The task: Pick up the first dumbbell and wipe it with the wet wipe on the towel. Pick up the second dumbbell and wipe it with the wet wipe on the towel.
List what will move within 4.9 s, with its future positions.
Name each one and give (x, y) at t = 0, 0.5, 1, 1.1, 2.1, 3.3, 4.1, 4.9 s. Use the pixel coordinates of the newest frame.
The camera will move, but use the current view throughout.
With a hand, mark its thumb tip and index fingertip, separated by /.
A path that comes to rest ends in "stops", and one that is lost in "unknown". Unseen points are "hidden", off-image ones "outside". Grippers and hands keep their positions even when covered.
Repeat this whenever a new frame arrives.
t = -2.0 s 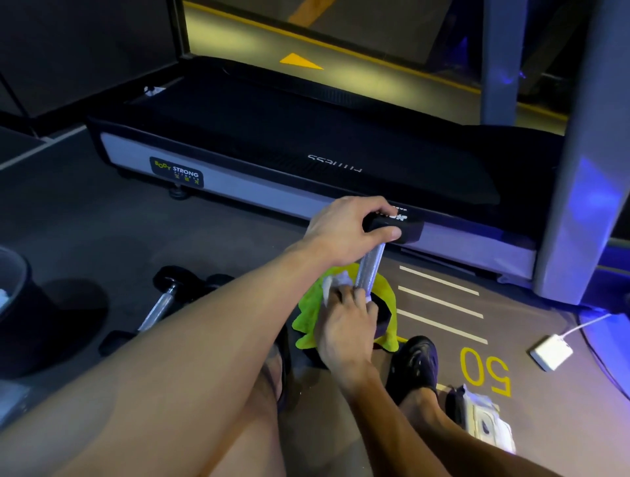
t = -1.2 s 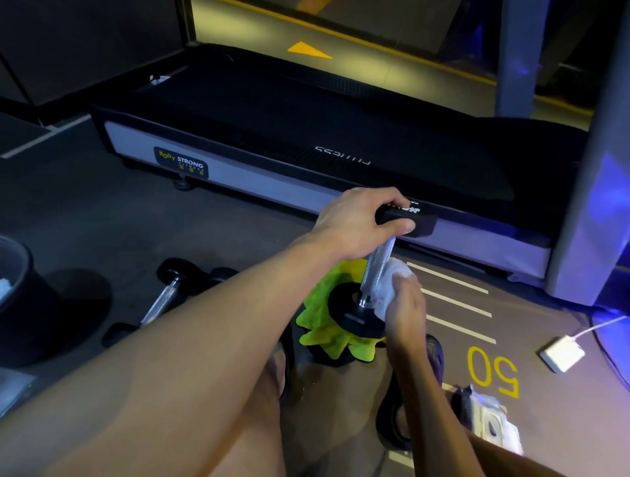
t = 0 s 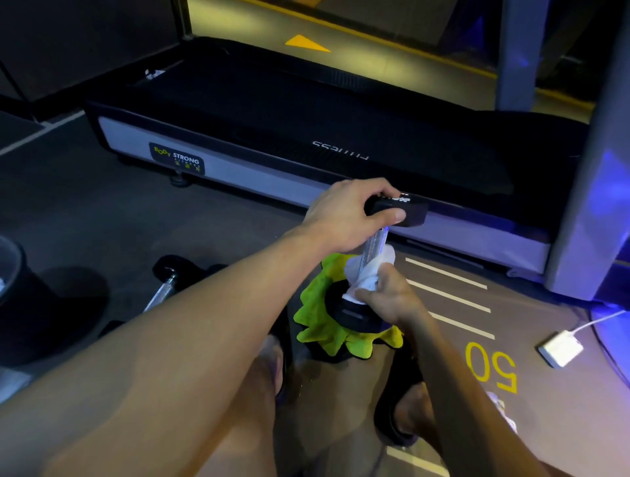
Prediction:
black dumbbell with white lettering: (372, 260) (373, 265) (374, 264) (373, 264) (387, 272) (244, 324) (257, 333) (257, 333)
white wet wipe: (368, 271) (373, 251) (374, 254) (362, 265) (386, 286) (308, 338) (296, 342) (300, 320)
left hand: (402, 209)/(398, 194) (404, 214)/(401, 195) (404, 212)/(401, 196) (401, 211)/(399, 194) (405, 231)/(390, 190) (252, 298)/(257, 312) (254, 298)/(252, 302) (222, 278)/(224, 285)
right hand: (355, 290)/(375, 286) (366, 232)/(355, 233) (391, 223)/(372, 223) (383, 241)/(360, 251) (371, 280)/(374, 305) (309, 315)/(311, 345) (291, 334)/(302, 359) (297, 316)/(319, 336)

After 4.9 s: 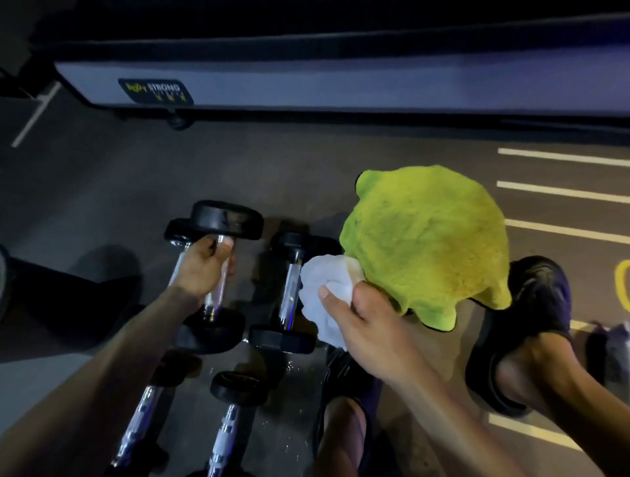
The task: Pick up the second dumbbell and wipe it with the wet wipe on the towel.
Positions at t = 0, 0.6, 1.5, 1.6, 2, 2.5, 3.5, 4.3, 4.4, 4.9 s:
black round-headed dumbbell: (218, 277) (491, 53) (473, 168) (474, 172) (515, 187) (564, 201) (565, 199) (577, 190) (576, 193) (594, 188)
white wet wipe: (329, 295) outside (491, 209) (498, 212) (501, 233) (565, 224) (466, 260) (464, 254) (473, 198) (483, 202)
left hand: (228, 240)/(232, 249) outside (485, 93)/(494, 85) (489, 98)/(499, 91) (504, 126)/outside outside outside outside outside outside
right hand: (322, 288)/(362, 317) outside (482, 215)/(462, 241) (485, 223)/(477, 260) (477, 238)/(497, 273) outside/(615, 193) (444, 253)/(494, 262) (450, 247)/(509, 254) (479, 186)/(526, 192) (470, 186)/(521, 207)

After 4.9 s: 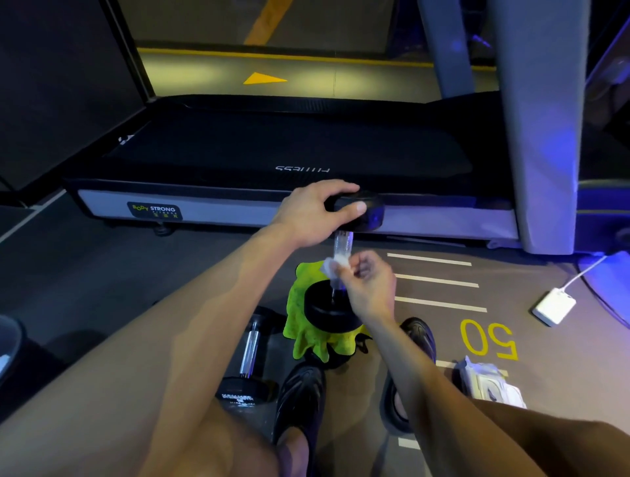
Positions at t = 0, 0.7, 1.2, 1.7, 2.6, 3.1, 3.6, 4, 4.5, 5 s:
black round-headed dumbbell: (343, 258) (339, 259) (339, 260) (337, 263) (332, 258) (331, 260) (330, 261) (332, 264) stops
white wet wipe: (335, 268) (332, 258) (332, 292) (335, 297) (333, 283) (328, 248) (328, 249) (328, 292) (325, 295) (334, 299)
left hand: (363, 205)/(357, 184) (353, 202)/(351, 185) (360, 207)/(352, 188) (358, 213)/(352, 190) (345, 211)/(341, 191) (338, 213)/(337, 191) (334, 215)/(335, 193) (349, 222)/(346, 198) (347, 228)/(349, 201) (333, 224)/(343, 202)
right hand: (330, 262)/(346, 269) (332, 258)/(344, 259) (325, 295)/(347, 293) (323, 299)/(344, 295) (326, 287)/(334, 286) (327, 249)/(335, 249) (332, 253)/(337, 248) (311, 297)/(341, 299) (315, 298)/(343, 293) (329, 304)/(337, 300)

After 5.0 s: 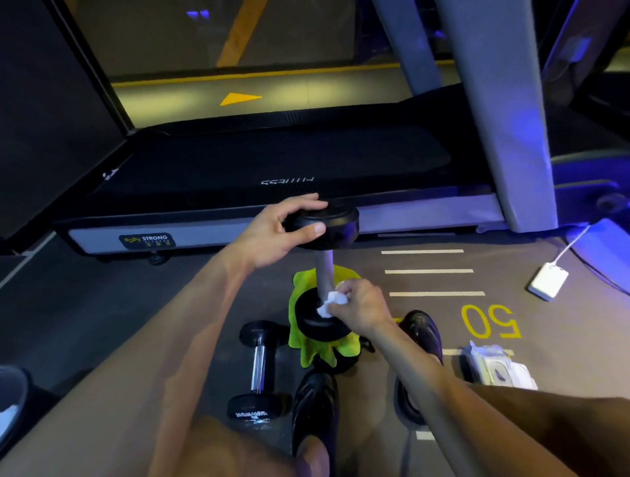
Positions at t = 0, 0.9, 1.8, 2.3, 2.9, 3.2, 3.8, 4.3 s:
black round-headed dumbbell: (325, 270) (325, 271) (322, 268) (320, 269) (317, 267) (318, 269) (313, 267) (314, 259)
white wet wipe: (332, 303) (330, 256) (332, 293) (327, 294) (304, 259) (306, 260) (296, 268) (309, 248)
left hand: (319, 230)/(326, 208) (316, 231)/(323, 209) (342, 236)/(320, 210) (336, 235)/(318, 210) (329, 234)/(311, 209) (331, 238)/(315, 212) (329, 238)/(307, 193) (312, 238)/(305, 199)
right hand: (327, 308)/(335, 304) (331, 253)/(327, 258) (334, 293)/(328, 304) (332, 299)/(324, 306) (311, 262)/(319, 235) (319, 246)/(309, 238) (303, 258)/(301, 257) (312, 240)/(314, 251)

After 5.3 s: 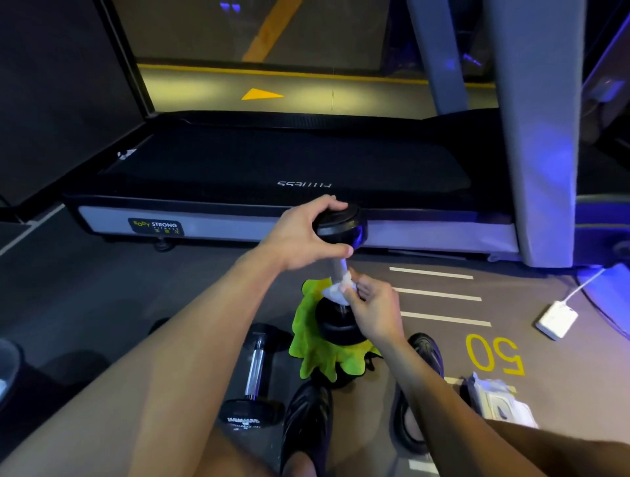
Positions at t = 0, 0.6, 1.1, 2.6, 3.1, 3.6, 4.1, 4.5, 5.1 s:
black round-headed dumbbell: (339, 272) (348, 279) (349, 280) (357, 277) (355, 275) (355, 275) (355, 276) (357, 276) (350, 275)
white wet wipe: (339, 290) (341, 303) (344, 304) (349, 294) (351, 288) (354, 309) (342, 269) (341, 271) (346, 296)
left hand: (349, 252)/(348, 207) (369, 261)/(365, 216) (367, 265)/(366, 215) (377, 256)/(376, 206) (372, 255)/(372, 207) (379, 254)/(376, 207) (376, 254)/(373, 206) (377, 257)/(376, 209) (370, 241)/(367, 218)
right hand: (341, 282)/(339, 276) (340, 309)/(356, 298) (343, 313)/(346, 296) (353, 300)/(346, 292) (360, 296)/(356, 288) (355, 300)/(350, 307) (348, 264)/(361, 263) (356, 262)/(364, 263) (352, 288)/(349, 295)

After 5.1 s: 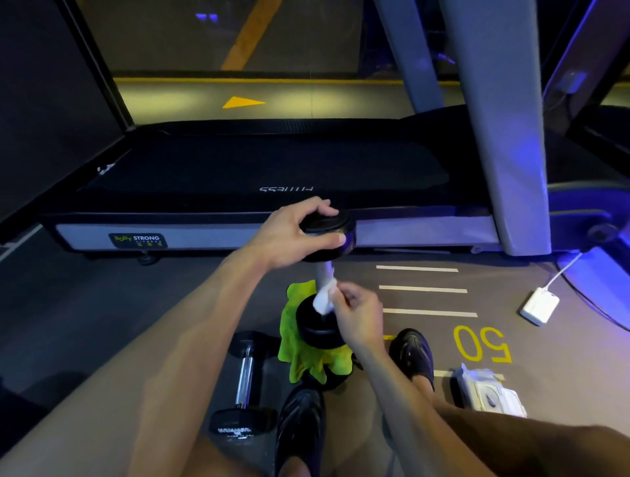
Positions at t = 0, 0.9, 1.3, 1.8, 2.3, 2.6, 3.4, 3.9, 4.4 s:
black round-headed dumbbell: (325, 276) (320, 280) (322, 283) (322, 284) (319, 279) (320, 280) (317, 289) (315, 288) (313, 285)
white wet wipe: (325, 297) (327, 315) (322, 315) (324, 320) (325, 298) (314, 278) (329, 305) (330, 276) (327, 306)
left hand: (341, 242)/(338, 219) (338, 244)/(334, 220) (350, 251)/(343, 223) (342, 253)/(339, 224) (336, 246)/(332, 221) (337, 245)/(333, 221) (331, 259)/(330, 231) (322, 257)/(325, 230) (322, 253)/(325, 227)
right hand: (330, 289)/(328, 296) (334, 310)/(335, 320) (318, 312)/(336, 310) (324, 312)/(335, 316) (332, 286)/(325, 301) (325, 274)/(326, 281) (332, 293)/(330, 309) (331, 269)/(322, 268) (333, 298)/(332, 311)

